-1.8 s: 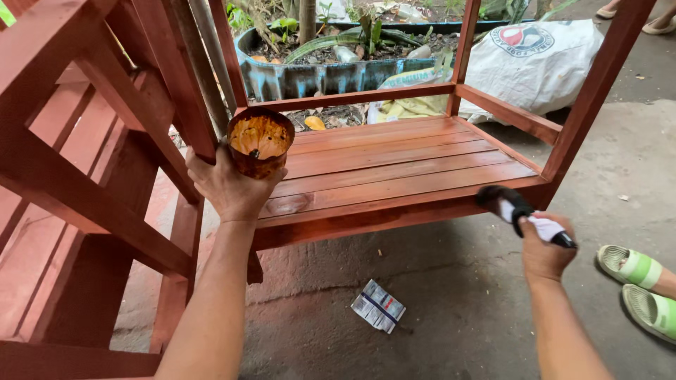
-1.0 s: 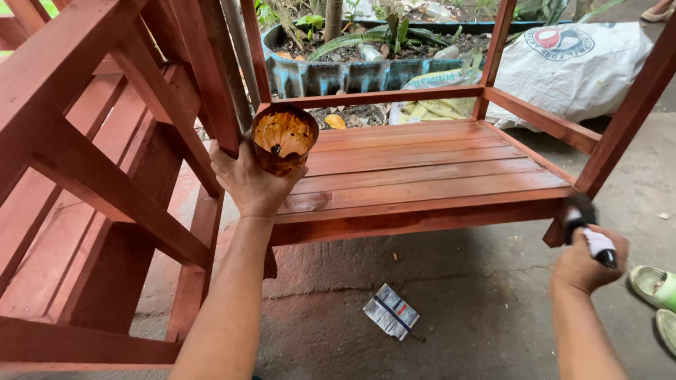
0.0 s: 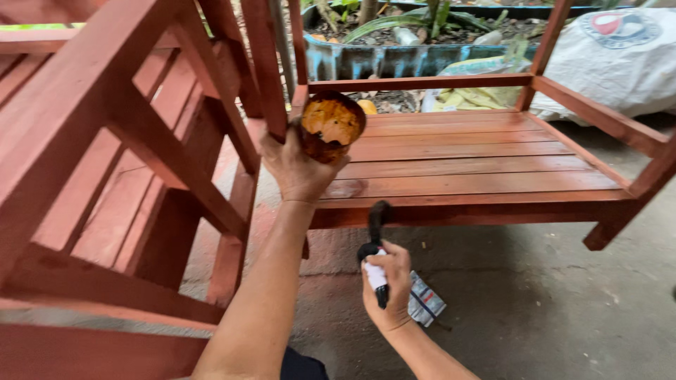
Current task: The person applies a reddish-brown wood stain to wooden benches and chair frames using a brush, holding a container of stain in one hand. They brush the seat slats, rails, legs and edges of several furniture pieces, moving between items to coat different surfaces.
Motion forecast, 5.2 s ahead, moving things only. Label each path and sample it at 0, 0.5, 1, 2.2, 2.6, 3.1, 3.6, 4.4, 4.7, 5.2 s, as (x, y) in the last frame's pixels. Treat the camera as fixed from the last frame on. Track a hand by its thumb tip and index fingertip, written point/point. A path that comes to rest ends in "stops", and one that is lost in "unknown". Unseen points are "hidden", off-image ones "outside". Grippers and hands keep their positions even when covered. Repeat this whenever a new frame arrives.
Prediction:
stain container (cut plastic cup): (332, 127) (222, 166) (163, 155) (120, 123) (43, 116) outside outside outside outside outside
paintbrush with black and white handle: (374, 259) (279, 296) (393, 282) (513, 283) (303, 255) (23, 293) outside (205, 253) (222, 212) (103, 195)
left hand: (345, 158)/(300, 119) (242, 199)/(182, 158) (187, 187)/(124, 151) (150, 160)/(71, 117) (81, 153)/outside outside outside outside outside outside
right hand: (365, 263)/(373, 257) (281, 304)/(280, 298) (394, 289)/(400, 285) (499, 275)/(518, 277) (294, 255)/(298, 259) (14, 295)/(10, 293) outside (206, 254)/(204, 253) (219, 217)/(218, 213) (95, 198)/(105, 192)

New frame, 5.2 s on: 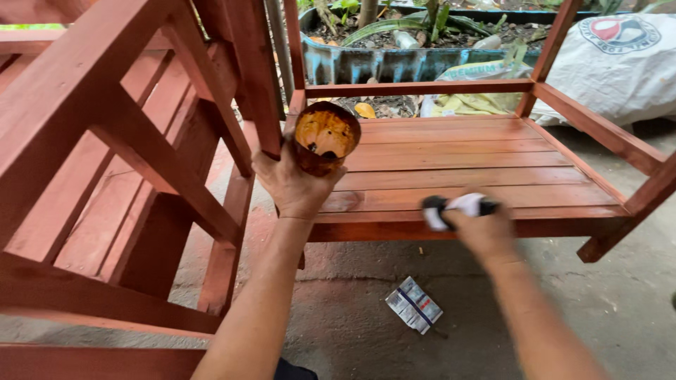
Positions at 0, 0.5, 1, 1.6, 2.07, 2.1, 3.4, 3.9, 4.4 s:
stain container (cut plastic cup): (325, 137) (342, 135) (353, 128) (353, 128) (357, 128) (357, 128) (356, 124) (368, 119) (369, 114)
paintbrush with black and white handle: (456, 209) (359, 203) (367, 197) (548, 192) (370, 204) (365, 206) (372, 125) (489, 133) (570, 177)
left hand: (341, 169)/(291, 130) (355, 166)/(311, 127) (364, 160)/(320, 119) (363, 156)/(323, 120) (368, 158)/(327, 119) (368, 158)/(327, 118) (377, 147)/(342, 110) (375, 143)/(340, 107) (375, 140)/(341, 103)
right hand: (446, 212)/(454, 206) (350, 197)/(354, 193) (363, 194)/(369, 189) (542, 188)/(552, 188) (372, 202)/(378, 199) (364, 203)/(370, 199) (371, 129)/(367, 122) (495, 125)/(497, 119) (570, 170)/(591, 166)

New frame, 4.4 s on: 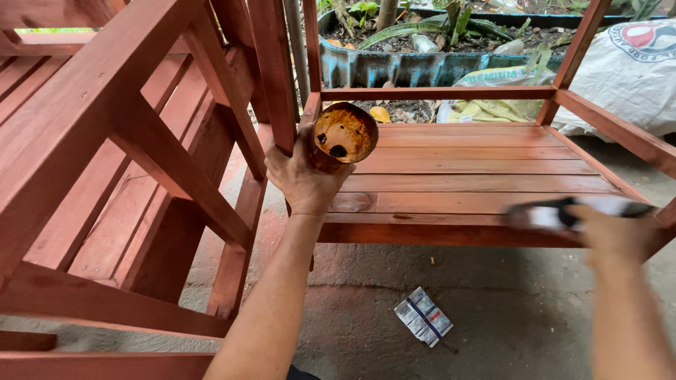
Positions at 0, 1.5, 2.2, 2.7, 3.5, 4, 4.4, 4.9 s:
stain container (cut plastic cup): (343, 137) (354, 139) (344, 148) (330, 140) (330, 134) (336, 130) (330, 130) (328, 134)
paintbrush with black and white handle: (574, 213) (416, 195) (628, 203) (502, 200) (377, 210) (592, 209) (642, 206) (451, 206)
left hand: (351, 165)/(312, 126) (361, 170)/(322, 128) (352, 174)/(312, 136) (341, 168)/(299, 131) (337, 161)/(299, 122) (345, 157)/(306, 120) (340, 157)/(300, 122) (339, 161)/(298, 124)
right hand: (573, 206)/(599, 204) (416, 189)/(425, 182) (622, 189)/(641, 194) (499, 205)/(495, 197) (379, 224)/(373, 212) (588, 213)/(587, 195) (624, 207)/(647, 198) (440, 208)/(451, 202)

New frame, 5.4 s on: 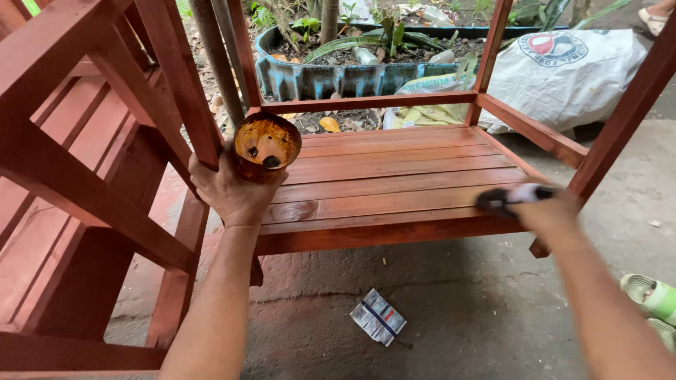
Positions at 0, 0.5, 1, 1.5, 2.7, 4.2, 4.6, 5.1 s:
stain container (cut plastic cup): (266, 147) (268, 143) (270, 140) (283, 131) (308, 140) (306, 158) (298, 163) (291, 167)
paintbrush with black and white handle: (515, 197) (554, 205) (565, 264) (556, 247) (565, 258) (419, 171) (359, 124) (302, 150)
left hand: (282, 171)/(232, 138) (285, 168)/(235, 139) (289, 167)/(238, 136) (302, 156)/(249, 125) (329, 161)/(276, 131) (324, 182)/(271, 142) (314, 185)/(264, 144) (318, 178)/(272, 142)
right hand: (510, 201)/(516, 187) (543, 209)/(552, 199) (556, 263)/(566, 265) (549, 259)/(539, 257) (559, 267)/(544, 262) (424, 183)/(423, 167) (359, 137)/(355, 118) (298, 148)/(296, 139)

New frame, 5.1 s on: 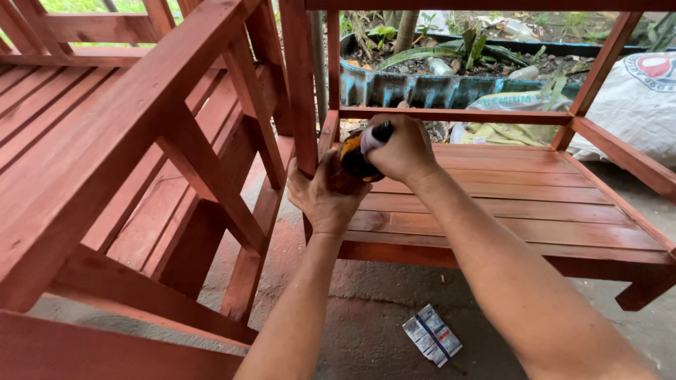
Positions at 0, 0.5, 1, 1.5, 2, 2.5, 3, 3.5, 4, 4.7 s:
stain container (cut plastic cup): (352, 164) (362, 169) (363, 191) (363, 250) (394, 303) (489, 286) (535, 253) (562, 254) (559, 250) (579, 259)
paintbrush with black and white handle: (365, 148) (384, 153) (391, 171) (385, 225) (390, 260) (501, 263) (544, 272) outside outside (668, 309)
left hand: (377, 179)/(336, 136) (379, 185)/(344, 143) (386, 209)/(336, 167) (386, 261)/(330, 232) (422, 304)/(362, 281) (530, 303)/(483, 246) (568, 301)/(525, 220) (580, 291)/(534, 209) (578, 288)/(532, 210) (594, 296)/(553, 221)
right hand: (361, 145)/(361, 136) (368, 155)/(373, 146) (374, 170)/(376, 163) (370, 224)/(373, 219) (389, 262)/(394, 242) (499, 265)/(501, 254) (552, 292)/(537, 280) outside outside (639, 327)/(636, 324)

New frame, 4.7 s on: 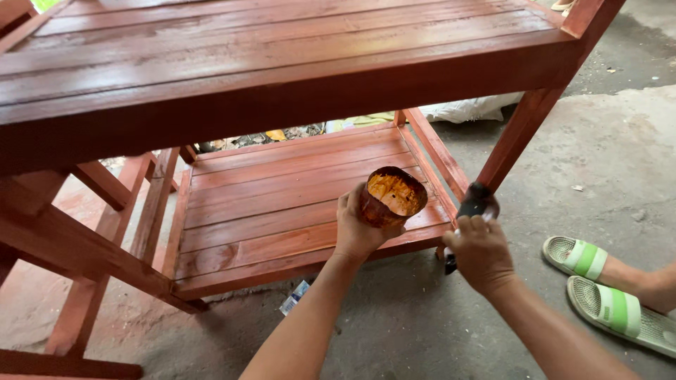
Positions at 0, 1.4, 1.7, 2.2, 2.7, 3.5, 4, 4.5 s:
stain container (cut plastic cup): (392, 197) (408, 233) (412, 234) (425, 232) (427, 220) (411, 218) (415, 215) (403, 222)
paintbrush with black and white handle: (469, 220) (516, 194) (439, 248) (431, 256) (566, 206) (540, 160) (527, 196) (478, 254)
left hand: (409, 223)/(367, 172) (412, 252)/(385, 199) (412, 255)/(389, 198) (418, 257)/(400, 206) (438, 250)/(398, 199) (421, 248)/(382, 196) (423, 247)/(385, 194) (414, 251)/(376, 201)
right hand: (456, 240)/(454, 239) (503, 201)/(512, 187) (450, 261)/(432, 254) (438, 266)/(424, 260) (553, 207)/(563, 198) (532, 178)/(527, 175) (518, 217)/(516, 218) (475, 267)/(469, 265)

